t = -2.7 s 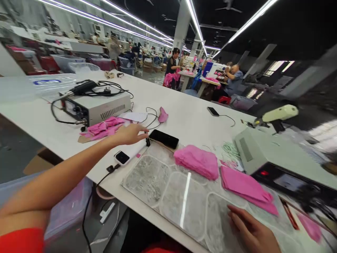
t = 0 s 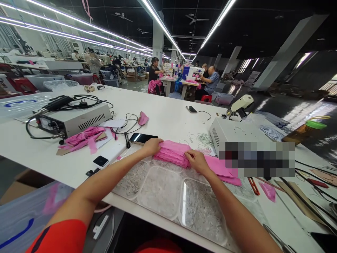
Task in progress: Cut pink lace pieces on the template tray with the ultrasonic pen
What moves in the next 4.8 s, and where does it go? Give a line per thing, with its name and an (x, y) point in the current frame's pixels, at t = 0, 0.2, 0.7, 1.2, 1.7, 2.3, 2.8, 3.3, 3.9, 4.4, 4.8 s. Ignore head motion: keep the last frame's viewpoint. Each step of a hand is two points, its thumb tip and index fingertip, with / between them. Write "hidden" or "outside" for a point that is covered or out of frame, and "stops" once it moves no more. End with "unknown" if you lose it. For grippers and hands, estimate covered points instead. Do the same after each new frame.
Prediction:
pink lace piece: hidden hidden hidden hidden hidden hidden (173, 157) (170, 155) (169, 176) (168, 192) (166, 193)
left hand: (158, 146)/(164, 142) (160, 149)/(166, 143) (164, 145)/(161, 151) (163, 142)/(162, 147) (163, 144)/(166, 146) (179, 158)/(180, 154) (167, 168)/(167, 155) (162, 158)/(162, 159) (157, 181)/(157, 183) (151, 194)/(153, 192) (147, 193)/(147, 194)
right hand: (186, 153)/(186, 160) (187, 151)/(185, 155) (165, 158)/(162, 157) (166, 156)/(163, 157) (180, 153)/(177, 150) (186, 154)/(183, 145) (184, 158)/(182, 156) (178, 159)/(176, 160) (183, 184)/(180, 189) (183, 207)/(179, 211) (184, 205)/(181, 210)

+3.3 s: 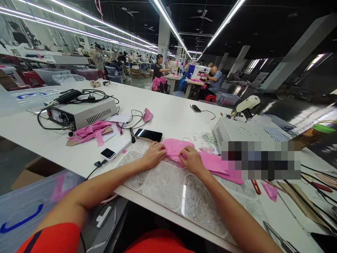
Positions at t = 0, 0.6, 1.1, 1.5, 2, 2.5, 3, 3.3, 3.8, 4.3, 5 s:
pink lace piece: (174, 150) (173, 170) (171, 185) (170, 186) (171, 183) (171, 184) (169, 184) (168, 184) (169, 184) (166, 188) (165, 184)
left hand: (166, 154)/(166, 154) (161, 174)/(162, 176) (155, 186)/(157, 184) (152, 184)/(152, 185) (153, 191)/(155, 187) (152, 192)/(154, 189) (150, 193)/(153, 190) (150, 193)/(153, 193) (153, 194)/(154, 192) (153, 189)/(155, 191) (173, 200)/(174, 199)
right hand: (181, 155)/(179, 155) (186, 178)/(184, 183) (186, 199)/(182, 203) (187, 198)/(183, 202) (158, 192)/(157, 195) (157, 191)/(156, 194) (152, 192)/(151, 196) (154, 193)/(151, 196) (155, 191)/(151, 195) (178, 215)/(178, 224) (178, 200)/(178, 204)

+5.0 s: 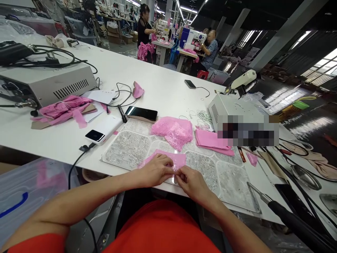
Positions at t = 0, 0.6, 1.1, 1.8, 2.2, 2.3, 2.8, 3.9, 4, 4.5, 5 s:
pink lace piece: (164, 162) (166, 162) (165, 160) (164, 160) (174, 165) (173, 165) (161, 161) stops
pink lace piece: (175, 134) (175, 134) (175, 134) (175, 134) (175, 134) (175, 134) (175, 134) (177, 137) (178, 139) (199, 156) (209, 174)
left hand: (174, 177)/(174, 176) (176, 172)/(176, 173) (176, 171)/(176, 172) (176, 170)/(177, 171) (175, 172)/(179, 171) (169, 169)/(176, 166) (152, 154)/(159, 148) (171, 134)/(171, 135) (177, 133)/(176, 135) (197, 152)/(202, 142) (205, 169)/(201, 162)
right hand: (178, 175)/(178, 179) (182, 171)/(181, 175) (182, 170)/(181, 173) (184, 169)/(182, 173) (197, 183)/(200, 191) (195, 178)/(194, 179) (187, 161)/(183, 159) (183, 137)/(182, 135) (180, 142)/(181, 141) (207, 150)/(205, 155) (214, 167)/(213, 160)

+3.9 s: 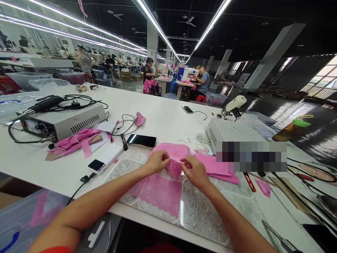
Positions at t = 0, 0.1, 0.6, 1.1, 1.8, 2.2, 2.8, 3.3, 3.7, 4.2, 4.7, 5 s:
pink lace piece: (174, 164) (175, 167) (197, 186) (214, 209) (225, 211) (218, 207) (217, 211) (220, 207) (222, 209) stops
left hand: (169, 160)/(168, 162) (174, 160)/(174, 162) (194, 181)/(199, 169) (207, 202)/(203, 192) (211, 199)/(210, 195) (204, 199)/(206, 185) (207, 216)/(213, 205) (206, 185)/(208, 184) (208, 168)/(207, 168) (211, 162)/(206, 165) (209, 159)/(205, 160) (211, 157)/(206, 160)
right hand: (180, 163)/(179, 161) (177, 169)/(179, 168) (204, 178)/(203, 184) (218, 199)/(217, 190) (240, 211)/(239, 220) (234, 212)/(236, 217) (230, 212)/(227, 209) (239, 205)/(232, 200) (251, 185)/(245, 183) (226, 170)/(223, 163) (227, 168)/(223, 168) (229, 167)/(225, 167)

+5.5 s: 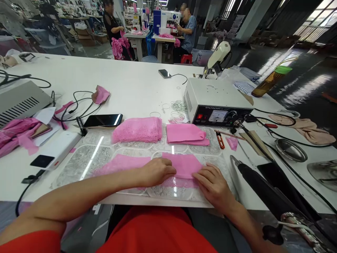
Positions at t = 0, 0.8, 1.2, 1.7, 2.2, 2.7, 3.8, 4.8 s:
plain pink fabric piece: (182, 166) (187, 167) (182, 166) (187, 166) (190, 169) (181, 170) (186, 171) (187, 174)
plain pink fabric piece: hidden hidden hidden (198, 168) (195, 166) (182, 166) (184, 168) (165, 160)
left hand: (173, 173)/(172, 177) (190, 182)/(189, 176) (202, 179)/(200, 179) (197, 174)/(198, 179) (194, 159)/(192, 163) (179, 154)/(176, 156) (178, 155)/(171, 157) (159, 143)/(154, 147)
right hand: (201, 178)/(192, 176) (208, 176)/(202, 176) (206, 180)/(202, 177) (216, 182)/(213, 181) (211, 180)/(212, 175) (192, 172)/(192, 170) (202, 171)/(204, 174) (170, 168)/(170, 172)

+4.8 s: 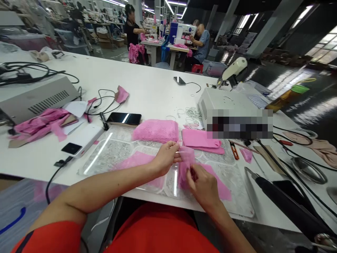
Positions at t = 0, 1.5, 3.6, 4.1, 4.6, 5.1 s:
plain pink fabric piece: (206, 177) (194, 174) (206, 173) stops
plain pink fabric piece: (186, 160) (146, 169) (149, 158) stops
black ultrasonic cutting pen: (289, 207) (289, 207) (297, 203) (315, 208) outside outside
left hand: (181, 143)/(177, 146) (134, 176)/(146, 169) (209, 190)/(222, 189) (204, 190)/(219, 190) stops
right hand: (189, 169)/(188, 173) (198, 182)/(189, 177) (263, 193)/(293, 194) (288, 196)/(312, 197) outside (334, 220)/(318, 210)

